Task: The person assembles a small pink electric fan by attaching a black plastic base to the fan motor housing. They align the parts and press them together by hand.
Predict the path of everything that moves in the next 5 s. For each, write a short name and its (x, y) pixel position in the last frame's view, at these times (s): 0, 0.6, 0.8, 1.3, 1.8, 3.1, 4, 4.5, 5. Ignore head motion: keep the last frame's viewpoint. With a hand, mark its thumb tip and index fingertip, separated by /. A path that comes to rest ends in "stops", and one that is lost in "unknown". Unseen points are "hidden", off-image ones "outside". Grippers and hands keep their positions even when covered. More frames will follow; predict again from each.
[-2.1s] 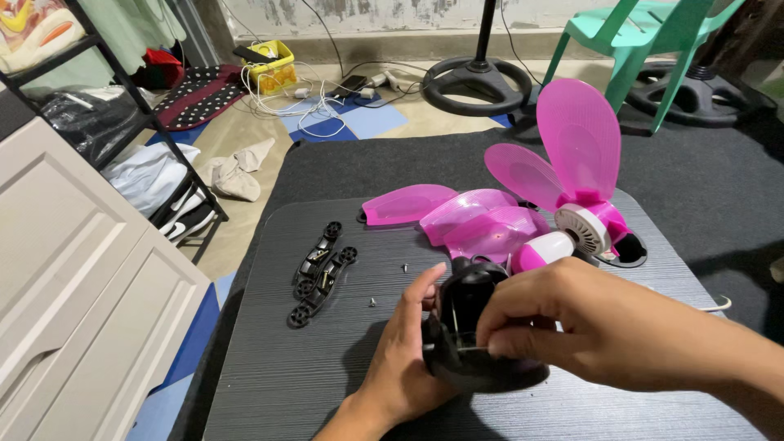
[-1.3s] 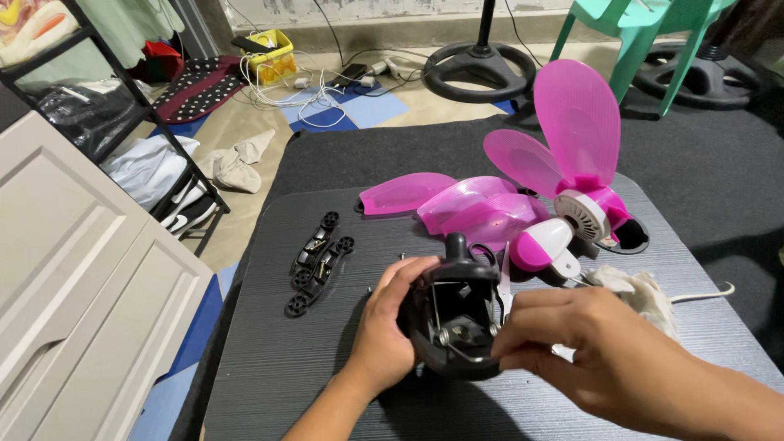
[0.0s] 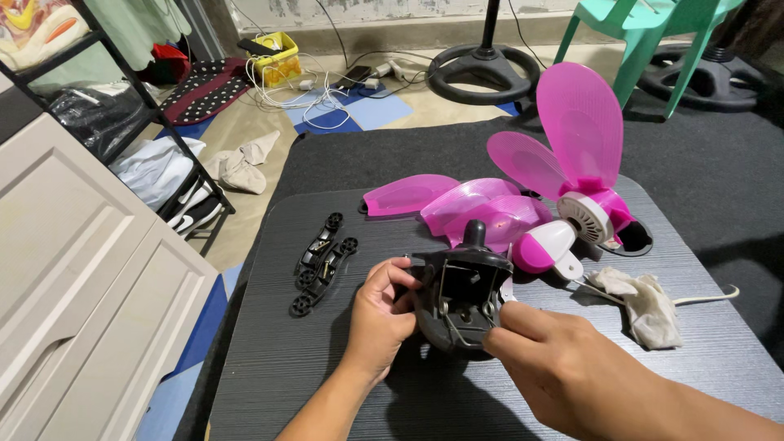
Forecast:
black plastic fan clip base: (463, 296) (466, 299) (469, 298) (474, 290) (460, 273) stops
left hand: (429, 312)/(417, 289) (431, 314)/(417, 292) (433, 317)/(422, 294) (429, 301)/(425, 277) (427, 265)/(418, 246) (444, 243)/(413, 230) (441, 248)/(434, 245) (435, 245)/(429, 246) (433, 266)/(440, 253)
right hand: (506, 363)/(499, 355) (479, 337)/(478, 324) (482, 326)/(477, 311) (505, 297)/(513, 262) (492, 279)/(492, 261) (481, 278)/(475, 222) (469, 266)/(465, 218) stops

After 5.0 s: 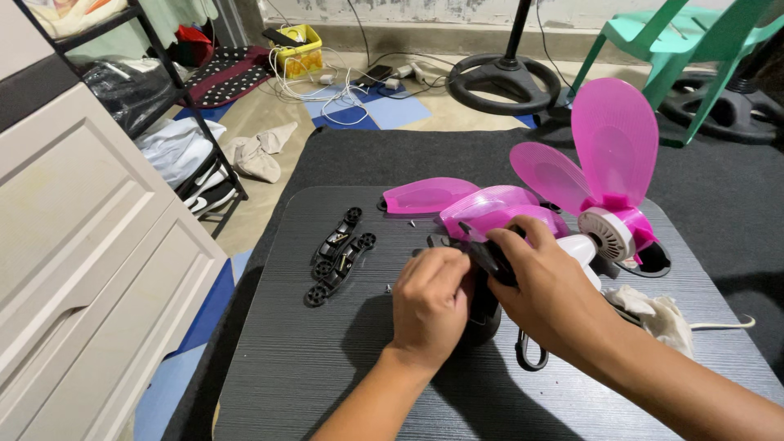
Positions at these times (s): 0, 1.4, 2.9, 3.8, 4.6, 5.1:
black plastic fan clip base: (481, 288) (463, 279) (465, 283) (458, 282) (439, 275) (436, 280)
left hand: (456, 274)/(465, 261) (437, 273)/(475, 270) (442, 262)/(442, 215) (439, 257)/(434, 213) (395, 236)/(470, 231) (400, 247)/(477, 243)
right hand: (487, 279)/(491, 232) (496, 276)/(493, 246) (485, 317)/(486, 256) (489, 302)/(493, 279) (513, 276)/(487, 212) (514, 285)/(487, 234)

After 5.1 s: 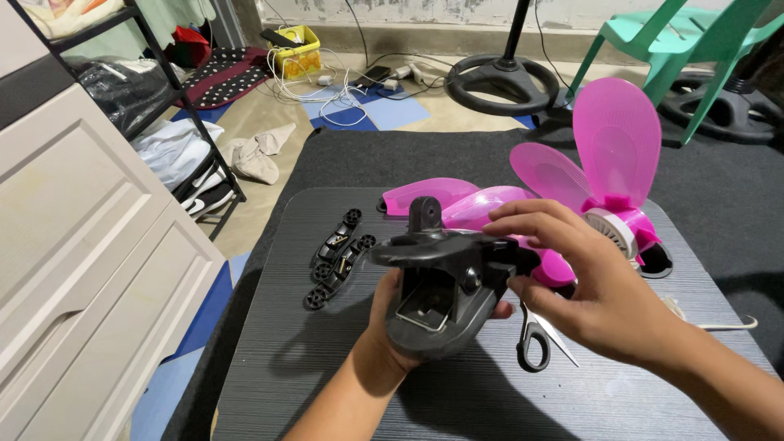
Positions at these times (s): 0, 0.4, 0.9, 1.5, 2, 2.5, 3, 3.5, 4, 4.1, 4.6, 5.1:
black plastic fan clip base: (439, 282) (441, 251) (483, 253) (495, 281) (489, 283) (484, 282) (487, 287) (471, 265) (447, 248) (438, 242) stops
left hand: (402, 249)/(479, 245) (416, 252)/(472, 243) (441, 251)/(488, 258) (441, 246)/(475, 251) (434, 246)/(468, 251) (431, 246)/(465, 249) (433, 248)/(471, 251) (423, 240)/(452, 229) (393, 231)/(453, 224) (381, 223)/(451, 216) (376, 229)/(446, 220) (387, 231)/(456, 228)
right hand: (518, 287)/(491, 236) (491, 323)/(488, 215) (498, 317)/(496, 212) (514, 329)/(512, 227) (512, 340)/(508, 233) (507, 331)/(510, 250) (502, 335)/(516, 236) (515, 327)/(531, 200) (512, 322)/(520, 219) (508, 323)/(520, 220) (505, 326)/(512, 229) (499, 327)/(515, 224)

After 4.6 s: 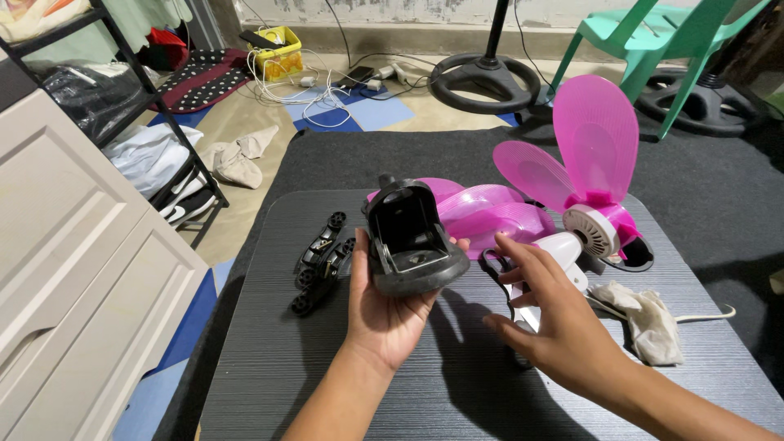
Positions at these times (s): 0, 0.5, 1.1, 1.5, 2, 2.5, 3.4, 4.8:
black plastic fan clip base: (412, 241) (417, 243) (516, 254) (492, 279) (488, 303) (488, 315) (488, 308) (498, 258)
left hand: (354, 232)/(425, 220) (366, 233)/(436, 228) (434, 266)/(450, 300) (505, 341)/(472, 233) (490, 323)/(464, 239) (487, 318)/(469, 248) (494, 330)/(473, 259) (438, 273)/(407, 205)
right hand: (488, 325)/(491, 226) (482, 326)/(494, 221) (519, 316)/(533, 221) (511, 348)/(507, 237) (507, 356)/(509, 237) (518, 370)/(533, 216) (508, 347)/(513, 264) (520, 323)/(565, 182)

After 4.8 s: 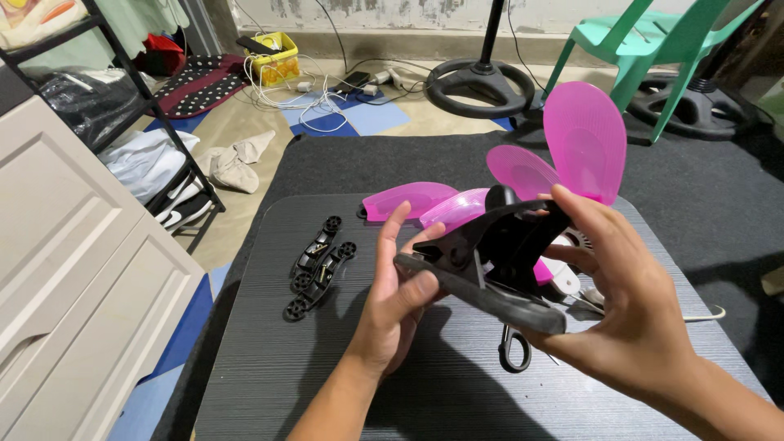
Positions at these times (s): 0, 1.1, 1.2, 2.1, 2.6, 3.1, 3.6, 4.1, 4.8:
black plastic fan clip base: (492, 261) (505, 307) (503, 307) (492, 317) (465, 278) (489, 300) (489, 296) (489, 280) (495, 296)
left hand: (433, 276)/(403, 208) (485, 327)/(472, 269) (484, 323)/(475, 262) (495, 360)/(481, 253) (475, 336)/(450, 235) (494, 350)/(458, 237) (494, 349)/(468, 243) (498, 346)/(465, 231) (505, 358)/(464, 229)
right hand: (514, 324)/(557, 186) (496, 307)/(483, 284) (489, 302)/(476, 280) (493, 320)/(455, 298) (510, 312)/(521, 216) (505, 360)/(493, 238) (499, 365)/(498, 230) (531, 363)/(517, 213) (528, 289)/(510, 285)

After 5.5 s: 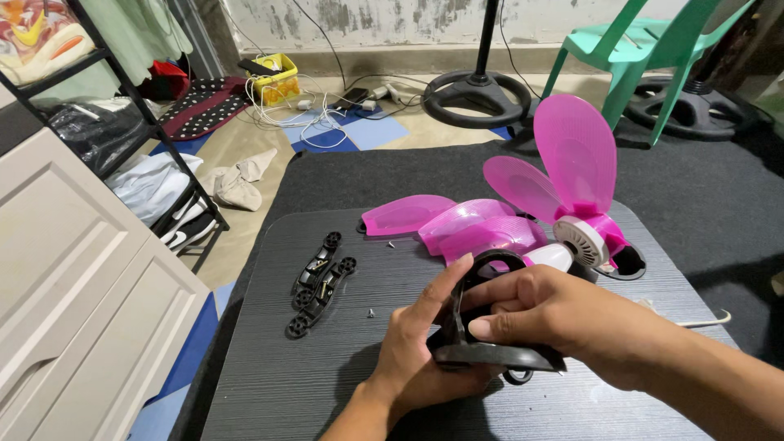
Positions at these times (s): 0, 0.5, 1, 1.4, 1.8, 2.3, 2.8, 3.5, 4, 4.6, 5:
black plastic fan clip base: (492, 318) (492, 323) (496, 330) (490, 336) (493, 325) (496, 325) (496, 315) (494, 304) (485, 296) (492, 312) (491, 325)
left hand: (497, 368)/(464, 256) (492, 374)/(473, 270) (491, 386)/(482, 271) (486, 395)/(480, 276) (492, 381)/(475, 270) (492, 363)/(468, 273) (495, 375)/(476, 274) (503, 358)/(465, 264) (507, 344)/(457, 260) (497, 339)/(445, 263) (491, 347)/(461, 278)
right hand: (475, 326)/(452, 310) (479, 339)/(446, 322) (484, 342)/(465, 333) (490, 354)/(466, 335) (467, 332)/(449, 312) (495, 377)/(479, 262) (496, 374)/(492, 254) (505, 372)/(503, 226) (521, 354)/(507, 296) (540, 297)/(517, 281) (483, 340)/(464, 325)

